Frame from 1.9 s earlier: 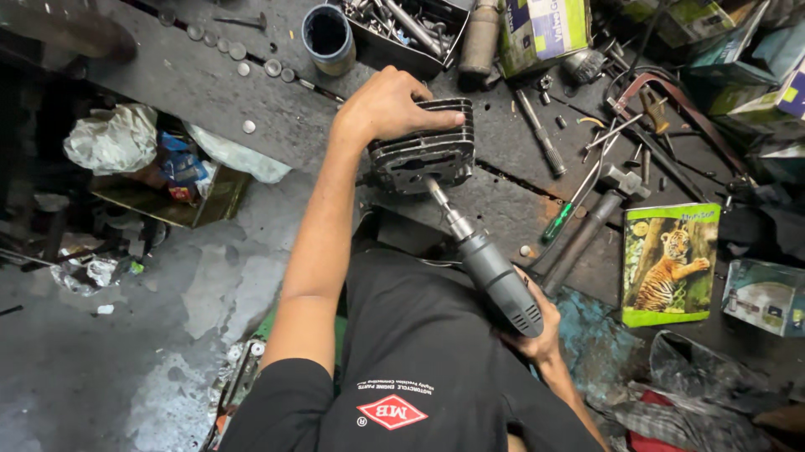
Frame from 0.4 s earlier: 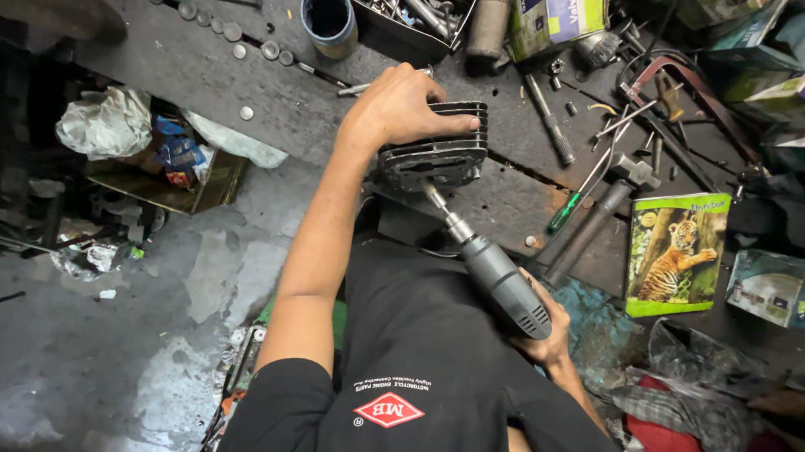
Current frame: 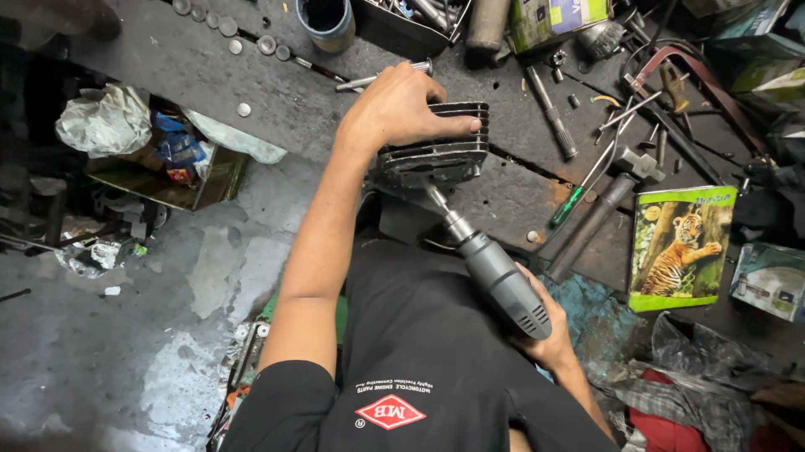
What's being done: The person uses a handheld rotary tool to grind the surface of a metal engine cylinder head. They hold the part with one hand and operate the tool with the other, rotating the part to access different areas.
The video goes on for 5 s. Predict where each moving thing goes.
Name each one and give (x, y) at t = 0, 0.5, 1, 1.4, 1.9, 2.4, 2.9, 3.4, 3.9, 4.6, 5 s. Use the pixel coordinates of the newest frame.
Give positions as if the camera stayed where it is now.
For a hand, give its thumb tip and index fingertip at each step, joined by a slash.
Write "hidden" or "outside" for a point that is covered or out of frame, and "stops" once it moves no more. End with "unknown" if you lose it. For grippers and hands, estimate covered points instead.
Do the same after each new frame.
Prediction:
finned metal engine cylinder head: (434, 148) (434, 147) (434, 143) (432, 137) (430, 139) (428, 129) (440, 158) (392, 128) (491, 153) stops
gray electric drill with grinding bit: (501, 279) (486, 286) (499, 272) (490, 274) (489, 276) (490, 272) (528, 281) (553, 265) (554, 266) (605, 182) (523, 50)
left hand: (473, 128)/(428, 115) (473, 129)/(428, 116) (472, 119)/(426, 108) (470, 111)/(429, 99) (468, 106)/(439, 91) (459, 90)/(426, 85) (456, 137)/(428, 139) (331, 108)/(358, 105) (451, 186)/(435, 134) (455, 207)/(449, 133) (454, 204)/(445, 129)
right hand: (507, 326)/(522, 268) (492, 324)/(515, 272) (499, 319)/(522, 266) (494, 320)/(514, 266) (491, 323)/(511, 269) (499, 323)/(512, 272) (513, 327)/(555, 288) (528, 317)/(568, 281) (537, 319)/(576, 275) (634, 247)/(634, 176) (594, 105)/(557, 60)

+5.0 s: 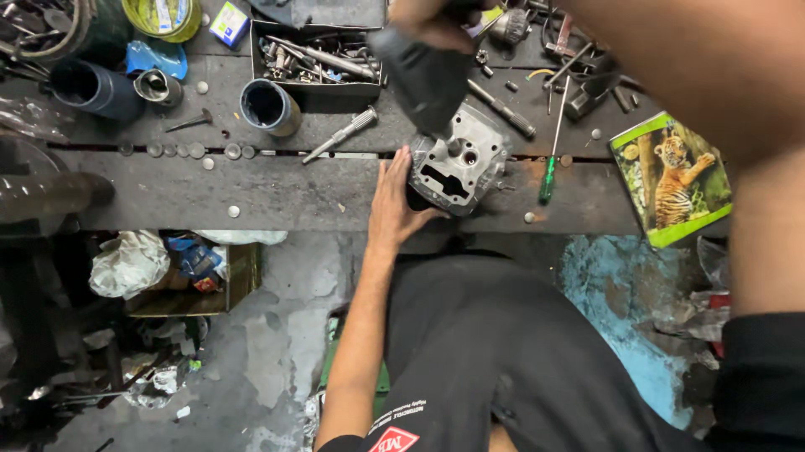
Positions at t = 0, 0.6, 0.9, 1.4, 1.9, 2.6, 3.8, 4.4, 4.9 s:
gray electric drill with grinding bit: (425, 75) (502, 120) (507, 131) (572, 204) (564, 211) (581, 179) (498, 232) (588, 236) (572, 238)
left hand: (444, 215)/(406, 155) (446, 217)/(407, 157) (444, 218)/(405, 158) (445, 216)/(409, 159) (441, 216)/(402, 156) (448, 214)/(407, 155) (441, 211)/(401, 146) (468, 224)/(451, 195) (458, 202)/(407, 150)
right hand: (501, 96)/(460, 69) (576, 112)/(554, 83) (575, 134)/(531, 105) (645, 234)/(588, 164) (594, 274)/(598, 191) (623, 235)/(611, 190) (545, 283)/(524, 208) (583, 296)/(593, 262) (571, 299)/(595, 238)

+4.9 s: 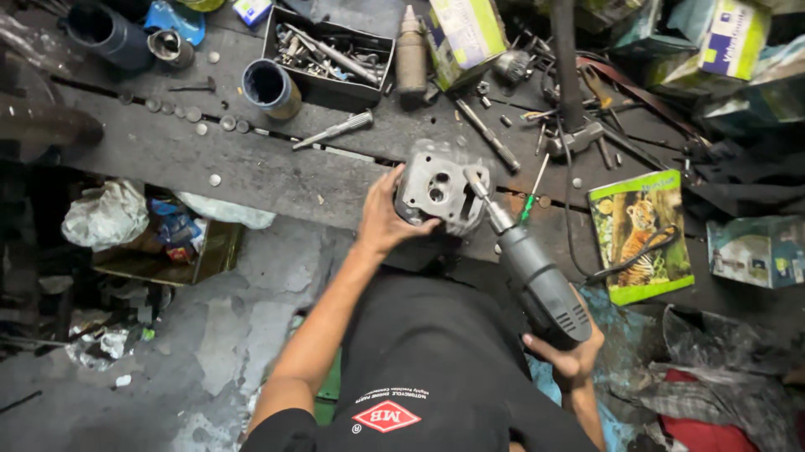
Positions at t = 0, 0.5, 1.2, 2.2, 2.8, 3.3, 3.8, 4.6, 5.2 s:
finned metal engine cylinder head: (443, 190) (463, 174) (462, 164) (450, 161) (447, 153) (439, 141) (441, 202) (453, 204) (459, 203)
gray electric drill with grinding bit: (540, 280) (537, 283) (506, 270) (485, 57) (464, 257) (615, 286) (570, 309) (495, 325) (495, 327)
left hand: (439, 222)/(400, 163) (424, 222)/(414, 159) (438, 213)/(420, 145) (429, 209)/(397, 153) (423, 207)/(394, 153) (410, 199)/(390, 123) (464, 262)/(448, 242) (471, 176)/(449, 167) (465, 176)/(442, 171)
right hand: (527, 339)/(562, 285) (529, 343)/(544, 302) (510, 323)/(536, 255) (568, 155)/(574, 125) (505, 315)/(487, 229) (579, 335)/(589, 314) (563, 356)/(591, 311) (498, 359)/(522, 324) (494, 350)/(521, 318)

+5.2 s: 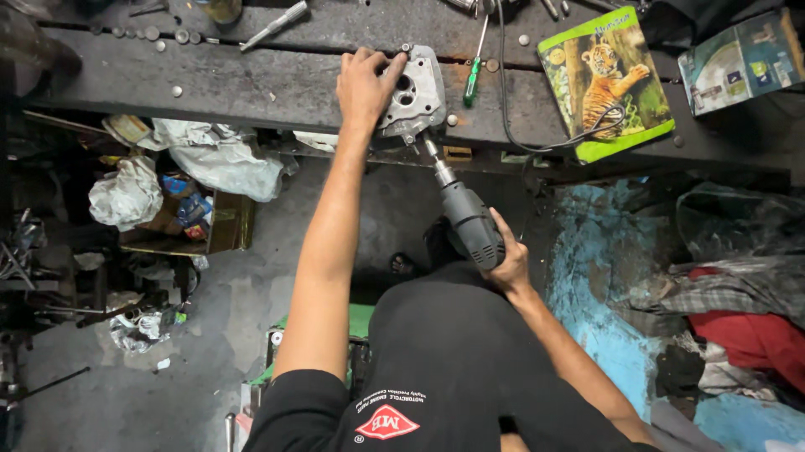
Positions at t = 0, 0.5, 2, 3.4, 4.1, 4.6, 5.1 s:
gray electric drill with grinding bit: (470, 222) (475, 219) (479, 203) (464, 204) (431, 197) (475, 202) (465, 214)
left hand: (407, 57)/(389, 62) (405, 56)/(389, 65) (410, 61)/(397, 66) (402, 52)/(391, 56) (402, 49)/(390, 57) (400, 56)/(387, 62) (399, 42)/(381, 46)
right hand: (474, 249)/(494, 206) (493, 233)/(490, 210) (484, 249)/(477, 218) (485, 238)/(489, 184) (462, 248)/(458, 174) (493, 241)/(496, 196) (472, 261)/(491, 209)

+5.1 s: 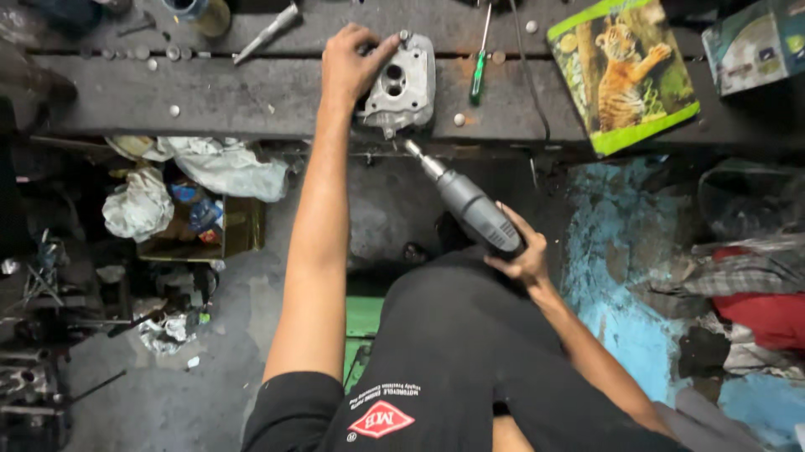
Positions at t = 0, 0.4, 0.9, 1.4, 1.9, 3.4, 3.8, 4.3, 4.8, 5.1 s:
gray electric drill with grinding bit: (477, 211) (458, 208) (504, 172) (487, 218) (441, 223) (508, 167) (484, 206) (470, 198) (439, 203) (503, 190)
left hand: (397, 38)/(379, 42) (403, 51)/(387, 55) (406, 55)/(386, 60) (395, 53)/(380, 65) (392, 58)/(375, 67) (398, 47)/(377, 55) (381, 40)/(362, 57) (373, 46)/(360, 61) (371, 46)/(358, 63) (374, 38)/(359, 53)
right hand: (487, 258)/(504, 205) (473, 249)/(484, 196) (537, 222)/(526, 170) (499, 270)/(517, 212) (475, 275)/(457, 200) (539, 217)/(521, 187) (507, 252)/(505, 194) (487, 244)/(492, 184) (473, 256)/(460, 178) (528, 243)/(536, 172)

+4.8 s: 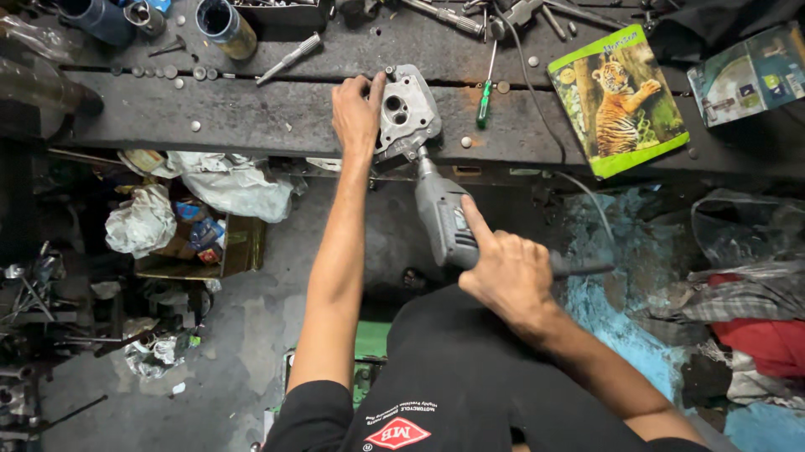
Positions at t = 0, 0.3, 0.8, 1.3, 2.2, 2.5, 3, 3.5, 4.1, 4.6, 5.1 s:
finned metal engine cylinder head: (402, 113) (400, 112) (401, 111) (402, 114) (403, 114) (394, 113) (399, 92) (402, 92) (411, 91) stops
gray electric drill with grinding bit: (447, 220) (508, 209) (490, 225) (486, 204) (514, 190) (558, 214) (566, 220) (499, 198) (471, 163) (492, 136) (513, 171)
left hand: (385, 76)/(372, 91) (389, 69)/(374, 82) (404, 63)/(384, 72) (406, 75)/(386, 81) (401, 73)/(381, 82) (429, 90)/(422, 75) (397, 27)/(389, 49) (409, 21)/(388, 17) (404, 28)/(396, 19) (408, 26)/(398, 14) (409, 30)/(402, 24)
right hand: (479, 271)/(467, 196) (531, 261)/(539, 193) (507, 276)/(518, 217) (498, 252)/(490, 236) (550, 235)/(531, 217) (570, 272)/(558, 255) (564, 284)/(562, 259) (513, 253)/(526, 186) (529, 199)/(482, 127) (560, 176)/(505, 101) (535, 223)/(528, 201)

